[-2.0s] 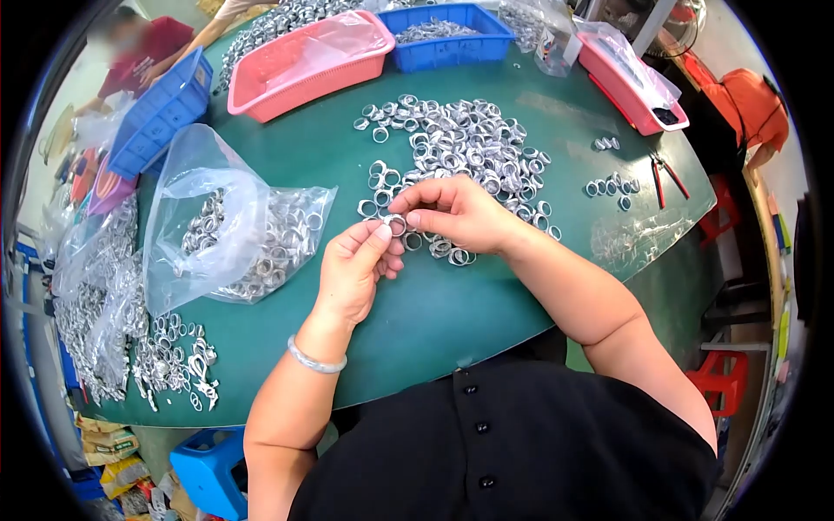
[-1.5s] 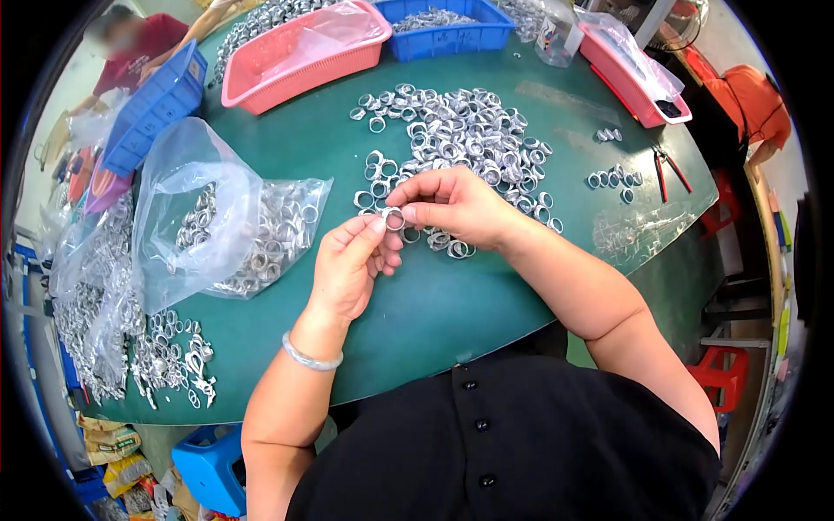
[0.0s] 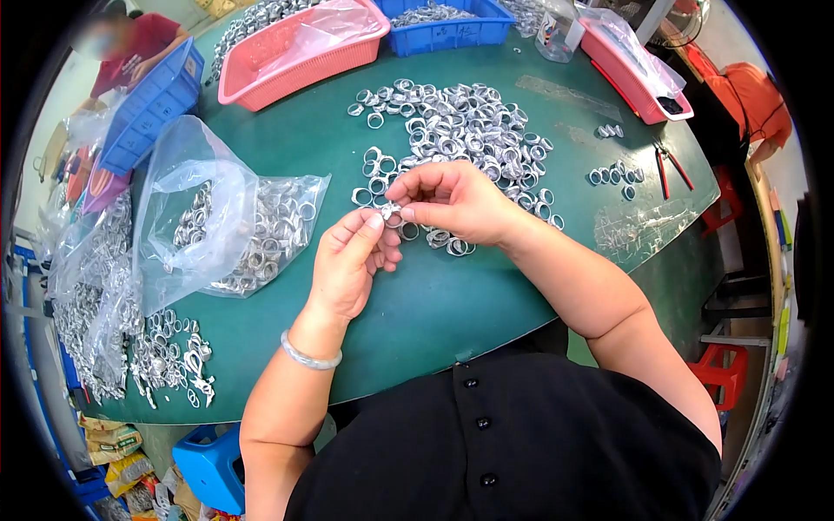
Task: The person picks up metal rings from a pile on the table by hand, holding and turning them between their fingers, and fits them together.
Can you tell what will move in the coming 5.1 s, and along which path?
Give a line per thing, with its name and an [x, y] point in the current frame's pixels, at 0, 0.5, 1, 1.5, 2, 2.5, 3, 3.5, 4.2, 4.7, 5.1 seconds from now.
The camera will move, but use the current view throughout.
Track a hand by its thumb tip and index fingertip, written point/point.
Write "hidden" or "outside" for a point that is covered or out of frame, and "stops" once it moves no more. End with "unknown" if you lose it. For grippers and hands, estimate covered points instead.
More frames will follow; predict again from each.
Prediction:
silver metal ring: [391, 214] [388, 213] [388, 213] [389, 209] [388, 208] [359, 223] hidden hidden hidden hidden hidden
silver metal ring: [409, 231] [409, 231] [409, 231] [409, 231] [409, 231] [405, 232] [403, 232] [401, 231] [411, 238] [396, 221] [394, 215]
left hand: [373, 216]/[391, 220] [372, 216]/[389, 202] [377, 220]/[385, 198] [379, 223]/[378, 193] [381, 224]/[374, 185] [353, 215]/[363, 194] [370, 217]/[377, 209] [375, 218]/[379, 214] [395, 248]/[394, 236] [391, 226]/[401, 226] [380, 218]/[397, 215]
right hand: [406, 214]/[390, 199] [407, 216]/[390, 193] [409, 214]/[390, 188] [410, 214]/[390, 183] [409, 216]/[389, 175] [421, 236]/[408, 221] [414, 233]/[406, 220] [416, 235]/[405, 217] [421, 245]/[413, 224] [407, 235]/[399, 211] [410, 228]/[399, 201]

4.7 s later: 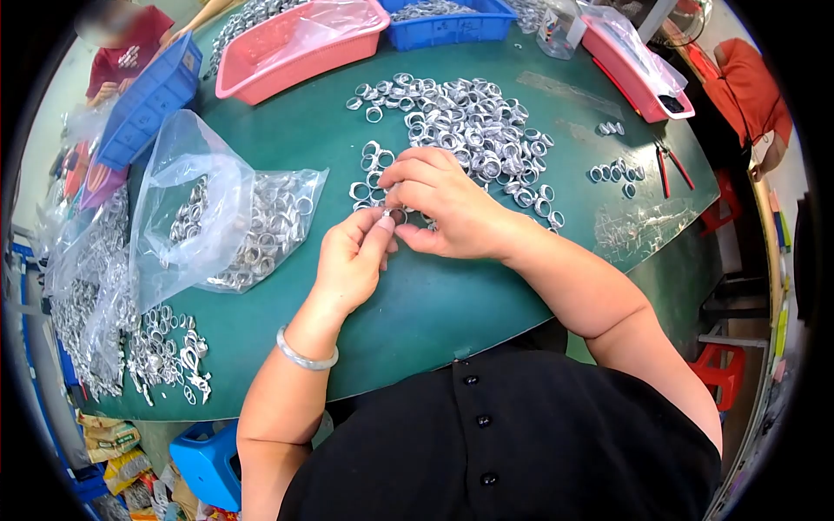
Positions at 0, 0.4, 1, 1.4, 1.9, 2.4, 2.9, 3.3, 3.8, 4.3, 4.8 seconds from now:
silver metal ring: [395, 216] [392, 209] [389, 212] [383, 210] [385, 210] [387, 205] [386, 207] [385, 204] [350, 213] hidden hidden
silver metal ring: hidden hidden hidden hidden hidden hidden hidden hidden [410, 204] [403, 205] [392, 205]
left hand: [390, 221]/[400, 221] [378, 213]/[395, 210] [371, 210]/[391, 218] [364, 205]/[383, 219] [367, 208]/[383, 216] [366, 210]/[379, 202] [366, 209]/[380, 197] [378, 215]/[374, 183] [349, 221]/[356, 186] [362, 209]/[369, 203] [382, 214]/[392, 215]
right hand: [405, 230]/[397, 205] [408, 223]/[397, 196] [402, 226]/[396, 197] [403, 223]/[395, 200] [404, 204]/[399, 201] [406, 209]/[402, 200] [406, 210]/[403, 200] [409, 209]/[394, 182] [417, 187]/[403, 175] [416, 204]/[411, 196] [409, 198]/[399, 193]

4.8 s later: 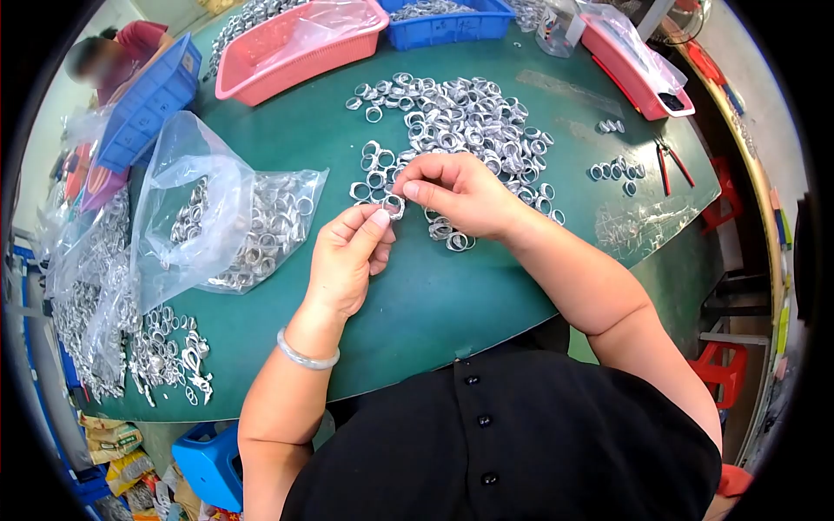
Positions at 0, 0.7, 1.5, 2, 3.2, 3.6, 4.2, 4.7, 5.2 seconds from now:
left hand: [382, 213]/[392, 215] [369, 207]/[381, 203] [380, 213]/[387, 218] [376, 209]/[387, 221] [384, 212]/[393, 226] [380, 212]/[387, 219] [371, 210]/[384, 210] [377, 214]/[384, 199] [379, 215]/[384, 197]
right hand: [409, 197]/[398, 193] [405, 207]/[391, 209] [406, 195]/[395, 212] [404, 198]/[397, 214] [411, 203]/[394, 205] [407, 207]/[390, 196] [407, 218]/[383, 184] [403, 216]/[384, 173] [406, 212]/[387, 173]

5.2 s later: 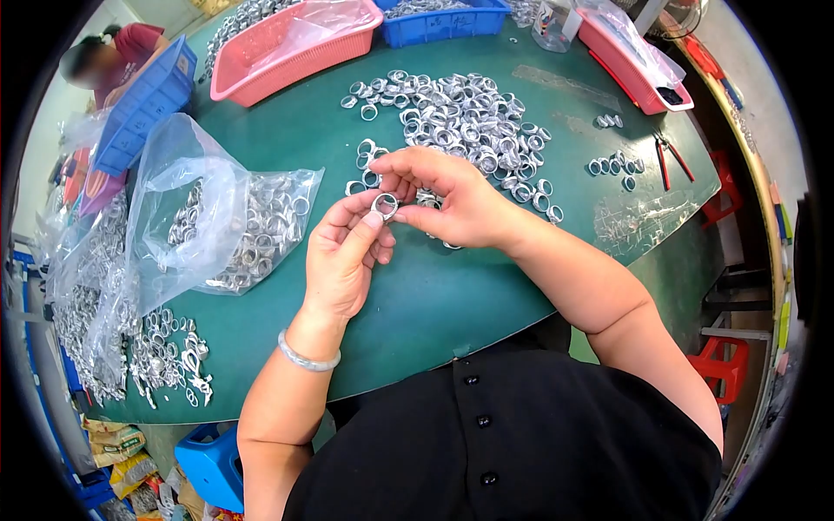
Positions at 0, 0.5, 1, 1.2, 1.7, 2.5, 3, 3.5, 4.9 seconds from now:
silver metal ring: [384, 204] [351, 216] hidden hidden hidden hidden hidden hidden hidden
left hand: [374, 214]/[379, 196] [337, 215]/[347, 191] [352, 201]/[364, 200] [362, 203]/[376, 202] [366, 210]/[380, 197] [373, 210]/[377, 208] [369, 209]/[375, 210] [368, 209]/[377, 211] [356, 210]/[368, 196]
right hand: [401, 210]/[380, 171] [410, 202]/[399, 190] [401, 200]/[394, 195] [399, 213]/[389, 208] [396, 219]/[386, 182] [396, 194]/[390, 205] [401, 186]/[393, 206] [399, 192]/[391, 207] [400, 195]/[389, 198]

